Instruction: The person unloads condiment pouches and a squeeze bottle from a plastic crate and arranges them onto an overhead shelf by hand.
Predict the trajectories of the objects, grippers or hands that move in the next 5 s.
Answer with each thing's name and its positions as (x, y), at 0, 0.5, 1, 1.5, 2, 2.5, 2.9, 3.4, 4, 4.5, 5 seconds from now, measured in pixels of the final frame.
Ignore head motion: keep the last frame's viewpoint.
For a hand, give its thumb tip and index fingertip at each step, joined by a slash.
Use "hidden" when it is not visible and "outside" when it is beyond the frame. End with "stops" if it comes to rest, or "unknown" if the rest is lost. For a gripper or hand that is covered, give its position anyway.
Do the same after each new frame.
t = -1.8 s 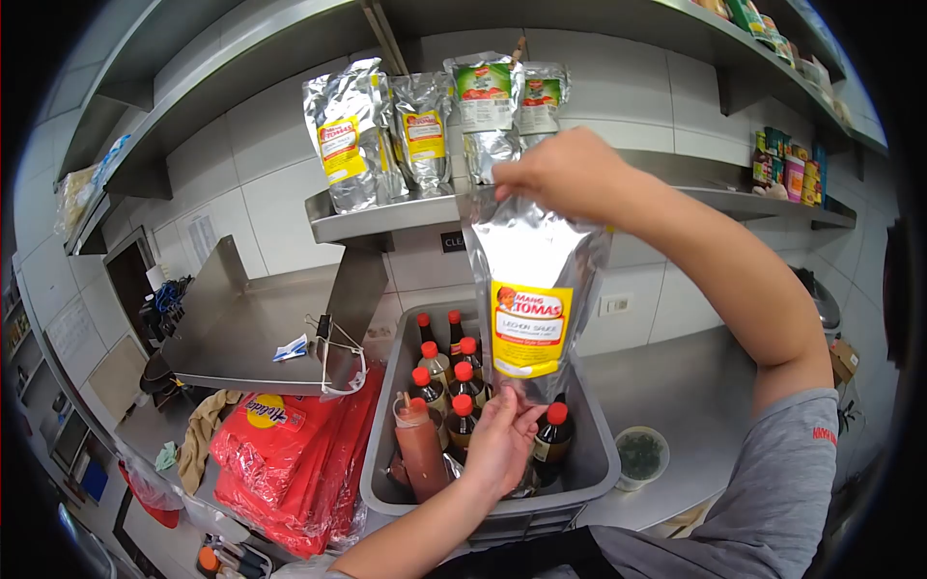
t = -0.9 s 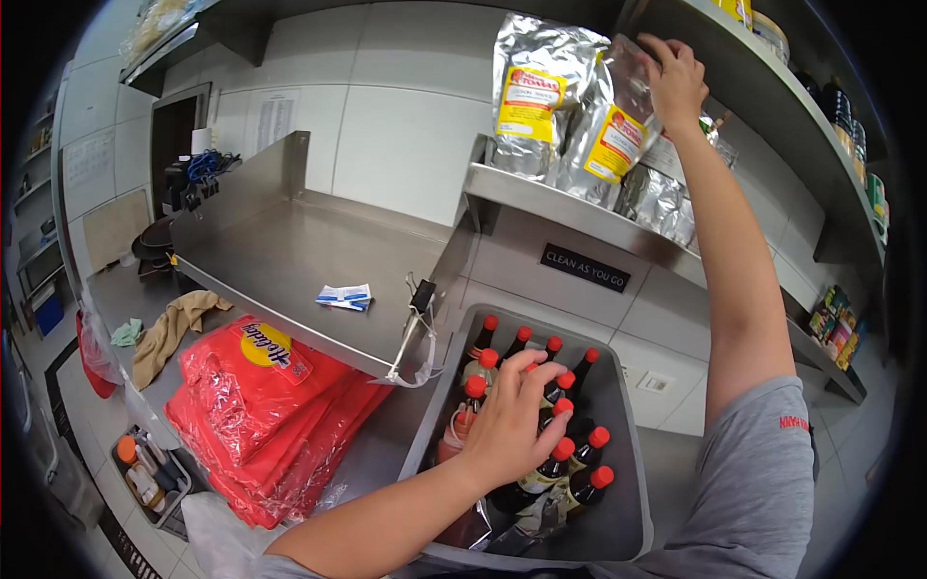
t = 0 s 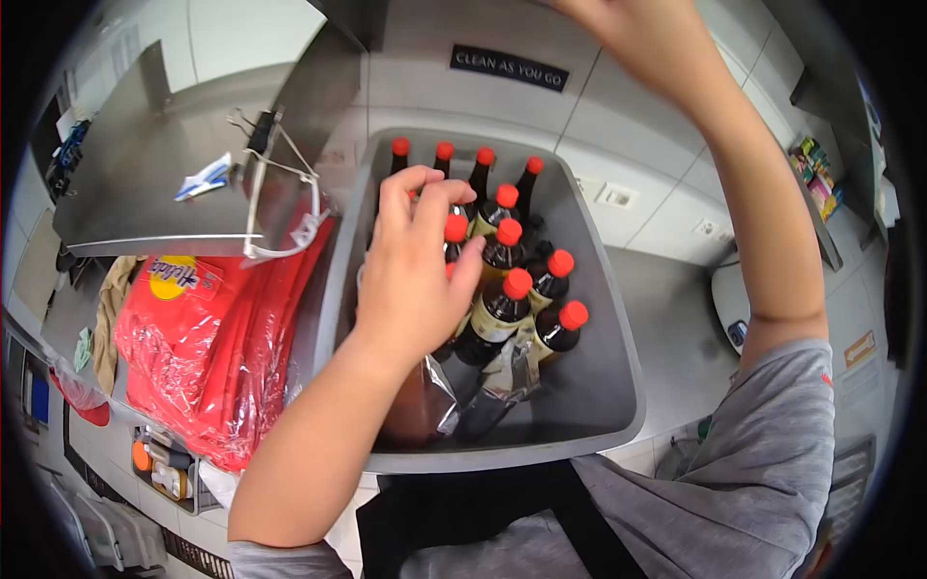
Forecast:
silver Mang Tomas sauce pouch: (501, 384) (502, 380) (619, 131) outside (417, 14) outside (490, 22) outside outside outside outside
left hand: (471, 242)/(463, 202) (513, 296)/(502, 288) (492, 229)/(499, 229) (398, 185)/(387, 159) (337, 168)/(355, 180) (329, 159)/(353, 173) (369, 167)/(392, 172) (494, 210)/(497, 195) (526, 276)/(507, 238) (503, 257)/(478, 227) (410, 211)/(372, 187)
right hand: (542, 22)/outside (527, 350)/(530, 347) outside unknown

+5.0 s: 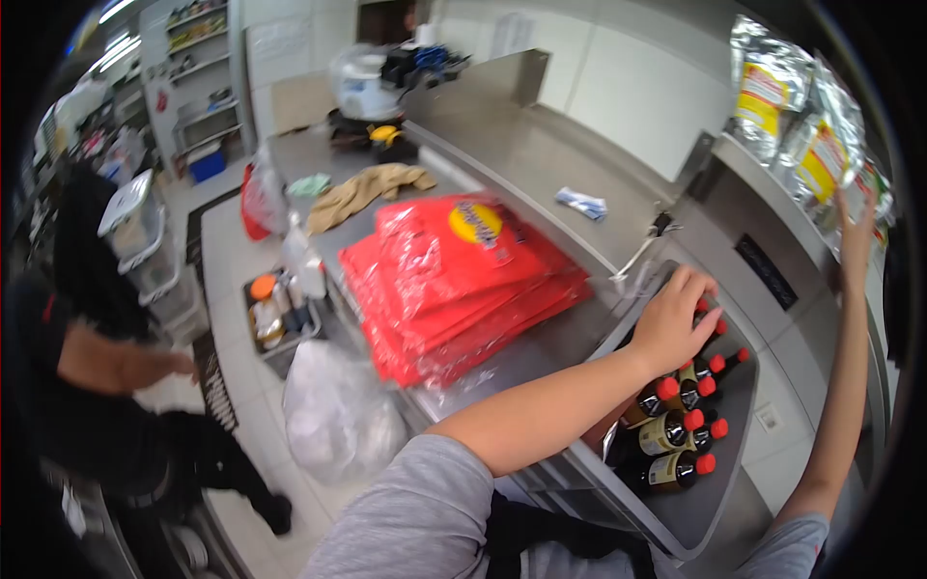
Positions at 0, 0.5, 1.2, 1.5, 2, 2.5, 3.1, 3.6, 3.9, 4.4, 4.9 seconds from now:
left hand: (717, 327)/(710, 304) (324, 464)/(309, 450) (289, 359)/(284, 332) (349, 407)/(356, 390) (502, 437)/(519, 431) (622, 377)/(632, 351) (616, 380)/(629, 354) (630, 383)/(649, 360) (619, 399)/(654, 367) (631, 364)/(647, 333) (628, 389)/(622, 366)
right hand: (840, 193)/(865, 182) (812, 226)/(843, 201) (469, 445)/(468, 404) (529, 466)/(544, 438) (634, 487)/(636, 482) (620, 400)/(621, 376) (613, 415)/(623, 379) (767, 536)/(756, 543) outside outside (705, 528)/(710, 519)

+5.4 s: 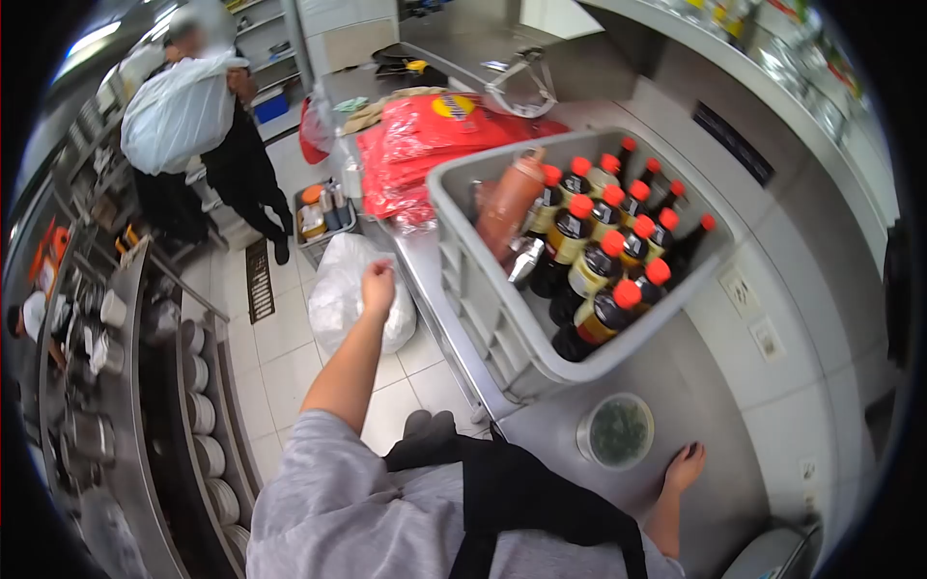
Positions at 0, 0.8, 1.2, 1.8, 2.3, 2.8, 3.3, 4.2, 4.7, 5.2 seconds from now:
red sauce squeeze bottle: (508, 203) (508, 203) (508, 203) (508, 203) (508, 203) (508, 203) (504, 209) outside outside hidden
left hand: (389, 266)/(390, 259) (355, 146)/(351, 144) (369, 142)/(371, 137) (368, 136)/(362, 128) (441, 49)/(443, 33) (512, 154)/(537, 136) (528, 173)/(539, 146) (484, 34)/outside (496, 152)/(504, 100) (495, 163)/(520, 137)
right hand: (689, 447)/(701, 444) (492, 326)/(502, 335) (447, 246)/(453, 257) (465, 360)/(465, 374) (477, 392)/(467, 404) (547, 431)/(539, 438) (661, 331)/(656, 330) (515, 13)/outside outside/(776, 15) outside

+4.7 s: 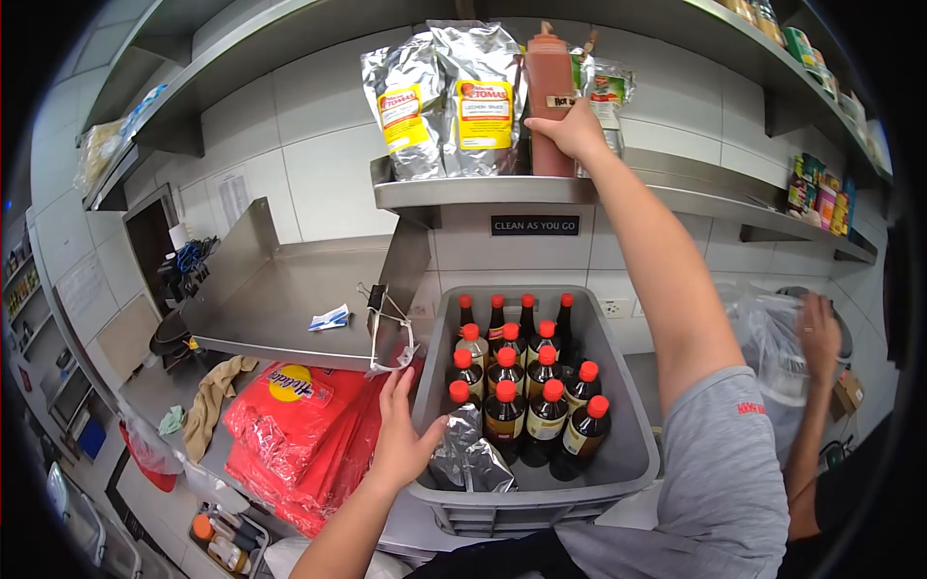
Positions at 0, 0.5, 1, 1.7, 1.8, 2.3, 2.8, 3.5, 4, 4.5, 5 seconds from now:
red sauce squeeze bottle: (550, 104) hidden hidden (550, 116) (550, 116) (550, 116) (570, 114) (598, 113) (619, 119) (619, 120) (608, 118)
silver Mang Tomas sauce pouch: (472, 455) (472, 455) (480, 466) (510, 387) (512, 376) (502, 365) (495, 169) (515, 76) (556, 104) (546, 90) (543, 126)
left hand: (441, 421)/(408, 370) (439, 427)/(439, 389) (445, 436)/(455, 414) (483, 385)/(477, 386) (477, 354)/(473, 352) (516, 245)/(518, 256) (447, 135)/(470, 132) (502, 18)/(481, 15) (558, 71)/(519, 48) (583, 160)/(571, 146) (541, 169)/(534, 149)
right hand: (526, 121)/(568, 105) (533, 147)/(558, 100) (481, 463)/(486, 452) (542, 352)/(545, 347) (555, 336)/(561, 332) (534, 358)/(484, 339) (548, 128)/(544, 137) (574, 128)/(619, 98) (598, 135)/(635, 115) (598, 138)/(629, 122) (612, 124)/(611, 130)

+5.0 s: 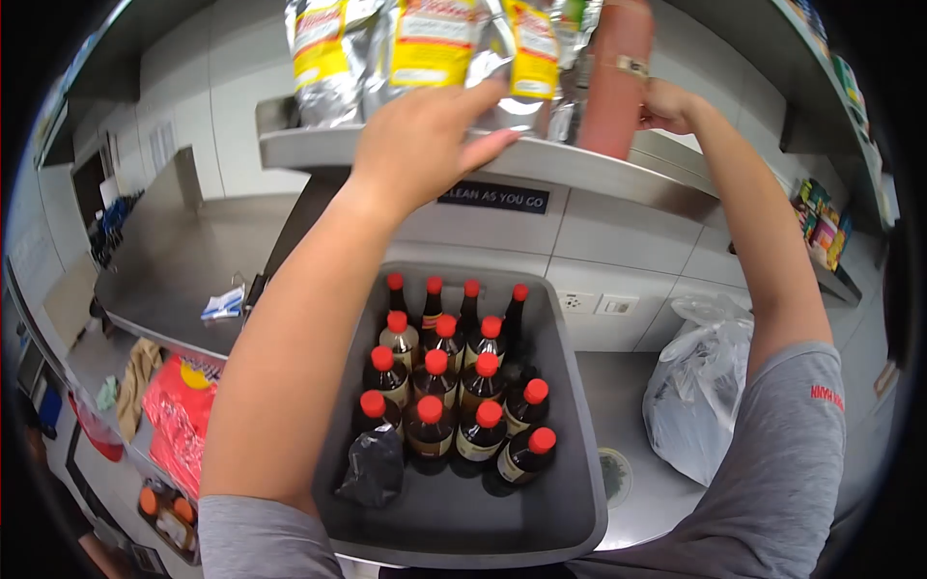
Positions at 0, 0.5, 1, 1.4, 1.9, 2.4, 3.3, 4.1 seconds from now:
silver Mang Tomas sauce pouch: (521, 58) (499, 58) (506, 51) (522, 26) (522, 26) (522, 26) (522, 26) (529, 33)
silver Mang Tomas sauce pouch: (372, 466) (372, 466) (372, 466) (372, 466) (377, 469) (396, 480) (323, 9) (362, 25)
left hand: (507, 122)/(501, 90) (518, 127)/(518, 96) (518, 128)/(517, 92) (504, 150)/(516, 107) (382, 464)/(362, 437) (407, 448)/(401, 470) (381, 73)/outside outside/(275, 26)
right hand: (617, 86)/(612, 95) (567, 103)/(567, 97) (579, 110)/(581, 100) (665, 55)/(657, 70) (658, 176)/(681, 139) (452, 538)/(453, 466) outside (493, 82)/(563, 49)

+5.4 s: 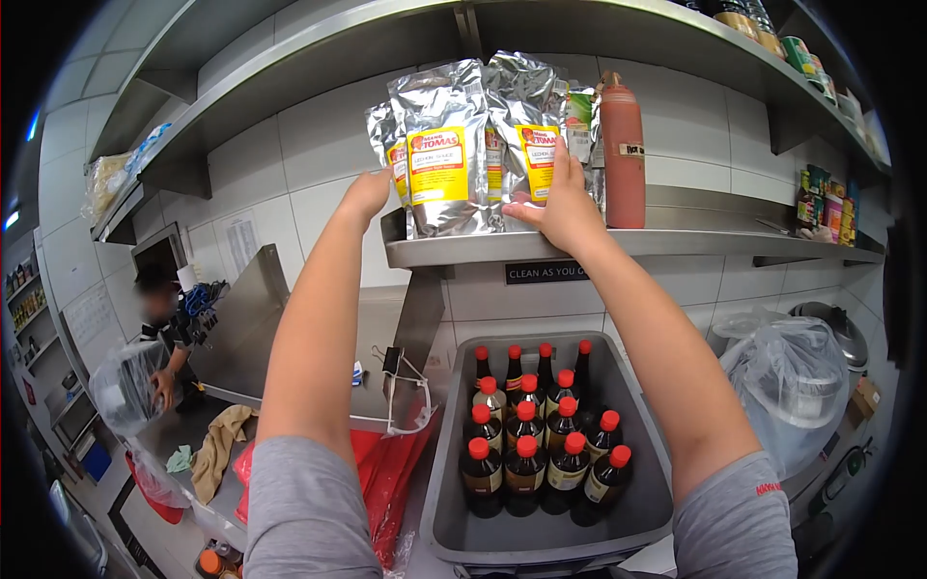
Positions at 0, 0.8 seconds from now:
silver Mang Tomas sauce pouch: (533, 145) (544, 127)
left hand: (393, 157)/(367, 163) (410, 140)/(393, 171)
right hand: (508, 211)/(569, 141) (531, 177)/(563, 137)

